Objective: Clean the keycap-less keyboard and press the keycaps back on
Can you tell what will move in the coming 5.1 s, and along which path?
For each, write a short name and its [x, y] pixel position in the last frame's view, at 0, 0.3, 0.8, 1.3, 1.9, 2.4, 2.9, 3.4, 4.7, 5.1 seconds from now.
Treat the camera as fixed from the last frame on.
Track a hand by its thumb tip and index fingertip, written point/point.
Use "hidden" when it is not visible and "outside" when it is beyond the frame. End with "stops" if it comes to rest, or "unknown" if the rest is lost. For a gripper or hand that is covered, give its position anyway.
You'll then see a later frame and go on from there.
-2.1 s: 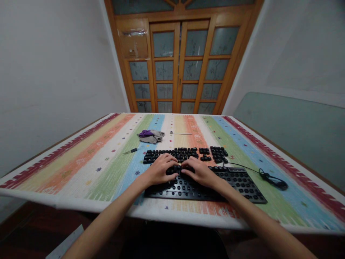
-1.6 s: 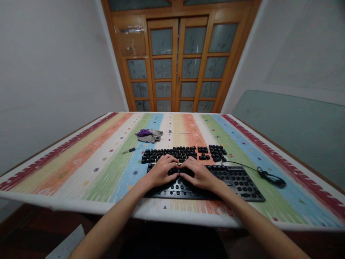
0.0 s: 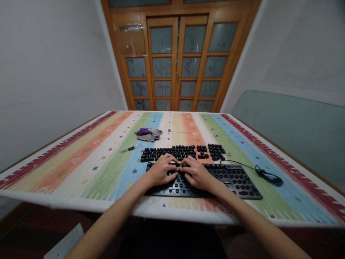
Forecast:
black keycap: [174, 147] [174, 147] [174, 147] [174, 147] [174, 146] [174, 142] [183, 163] [181, 165] [182, 166] hidden
left hand: [178, 174]/[178, 174] [178, 174]/[179, 174] [178, 174]/[178, 175] [177, 173]/[178, 171] [176, 173]/[178, 172] [176, 172]/[177, 171] [181, 173]/[183, 166] [182, 172]/[183, 169] [182, 171]/[183, 172] [183, 172]/[184, 172]
right hand: [184, 171]/[180, 174] [185, 171]/[180, 175] [184, 171]/[177, 175] [181, 150]/[176, 152] [174, 145]/[174, 147] [174, 141]/[175, 143] [184, 164]/[185, 166] [183, 168]/[182, 171] [185, 171]/[185, 173] [185, 171]/[185, 174]

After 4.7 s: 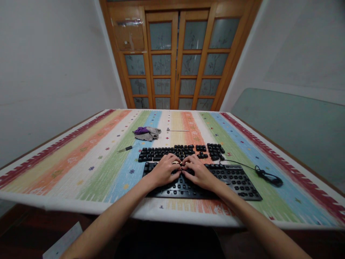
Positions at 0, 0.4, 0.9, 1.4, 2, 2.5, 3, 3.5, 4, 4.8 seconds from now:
black keycap: [176, 146] [176, 146] [176, 146] [176, 146] [178, 142] [184, 162] [186, 167] [186, 168] [186, 168] hidden
left hand: [181, 171]/[181, 173] [181, 173]/[183, 173] [181, 173]/[181, 172] [177, 173]/[177, 172] [177, 172]/[177, 172] [183, 170]/[184, 164] [185, 172]/[185, 170] [185, 173]/[184, 170] [185, 172]/[186, 170] [186, 174]/[186, 174]
right hand: [183, 171]/[183, 174] [183, 171]/[183, 174] [183, 168]/[181, 172] [175, 145]/[176, 147] [177, 140]/[177, 142] [186, 162]/[187, 164] [188, 170]/[185, 167] [187, 171]/[185, 171] [188, 171]/[183, 171] [186, 172]/[184, 177]

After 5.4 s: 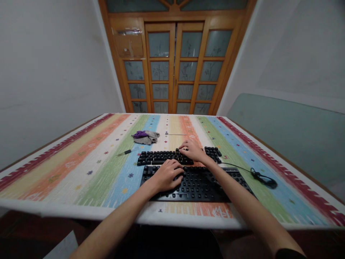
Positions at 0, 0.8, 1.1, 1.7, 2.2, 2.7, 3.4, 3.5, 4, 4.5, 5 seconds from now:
black keycap: [177, 150] [180, 146] [189, 155] [190, 169] [189, 169] [188, 170] [190, 170] [189, 170] hidden hidden hidden
left hand: [183, 177]/[184, 175] [184, 178]/[184, 175] [184, 178]/[185, 175] [185, 175]/[188, 172] [186, 176]/[188, 173] [186, 175]/[188, 173] [188, 176]/[191, 176] [189, 177]/[190, 176] [190, 179]/[190, 178] [188, 178]/[189, 175] [185, 174]/[185, 172]
right hand: [180, 150]/[179, 150] [179, 145]/[178, 146] [189, 157]/[188, 158] [191, 172]/[188, 172] [189, 176]/[185, 174] [190, 175]/[184, 172] [190, 175]/[186, 174] [191, 176]/[186, 174] [191, 175]/[187, 175] [189, 159]/[186, 160] [180, 148]/[180, 151]

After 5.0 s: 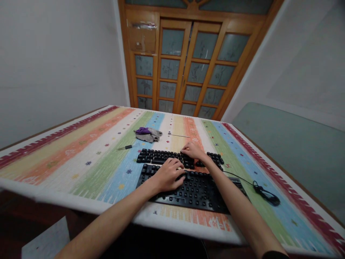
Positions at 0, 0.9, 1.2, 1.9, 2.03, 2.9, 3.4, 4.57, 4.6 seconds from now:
black keycap: [182, 151] [193, 171] [193, 172] [193, 175] [193, 175] [193, 175] [194, 175] hidden hidden
left hand: [185, 178]/[184, 176] [186, 180]/[188, 178] [190, 182]/[192, 177] [189, 183]/[194, 179] [189, 183]/[193, 180] [189, 185]/[194, 180] stops
right hand: [182, 150]/[181, 153] [195, 173]/[192, 173] [195, 176]/[191, 177] [194, 180]/[191, 178] [194, 180]/[192, 179] [194, 179]/[192, 180] stops

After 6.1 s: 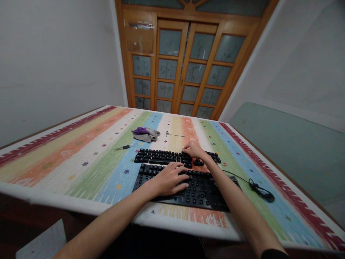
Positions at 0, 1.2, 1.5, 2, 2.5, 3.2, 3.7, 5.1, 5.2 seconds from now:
black keycap: [183, 151] [194, 173] [194, 174] [195, 174] [195, 174] hidden hidden hidden hidden
black keycap: hidden [190, 153] [190, 153] [190, 153] [190, 153] [190, 153] [190, 153] [202, 175] [202, 175]
left hand: [189, 187]/[190, 180] [191, 180]/[194, 175] [192, 181]/[195, 176] [191, 182]/[195, 179] [193, 185]/[197, 180] [193, 187]/[195, 183] [193, 189]/[196, 182] [195, 184]/[203, 178] [196, 185]/[204, 179]
right hand: [183, 150]/[182, 152] [195, 176]/[194, 178] [196, 178]/[192, 178] [196, 178]/[193, 179] [197, 178]/[196, 179] [196, 179]/[195, 182] [193, 152]/[188, 150] [206, 181]/[202, 180] [206, 180]/[201, 180]

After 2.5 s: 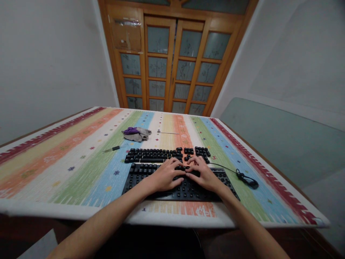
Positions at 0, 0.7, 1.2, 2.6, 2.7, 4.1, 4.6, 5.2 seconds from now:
black keycap: [181, 149] [181, 149] [181, 149] [192, 169] [191, 169] [191, 169] hidden hidden
left hand: [183, 180]/[187, 175] [184, 182]/[186, 178] [183, 184]/[186, 177] [185, 179]/[192, 173] [186, 180]/[193, 174] [189, 188]/[191, 176] [149, 148]/[151, 148] [132, 149]/[133, 151]
right hand: [187, 173]/[186, 174] [186, 174]/[186, 177] [184, 148]/[179, 147] [196, 175]/[192, 174] [195, 175]/[191, 175] [193, 175]/[192, 179] [194, 172]/[191, 170] [179, 167]/[178, 168]

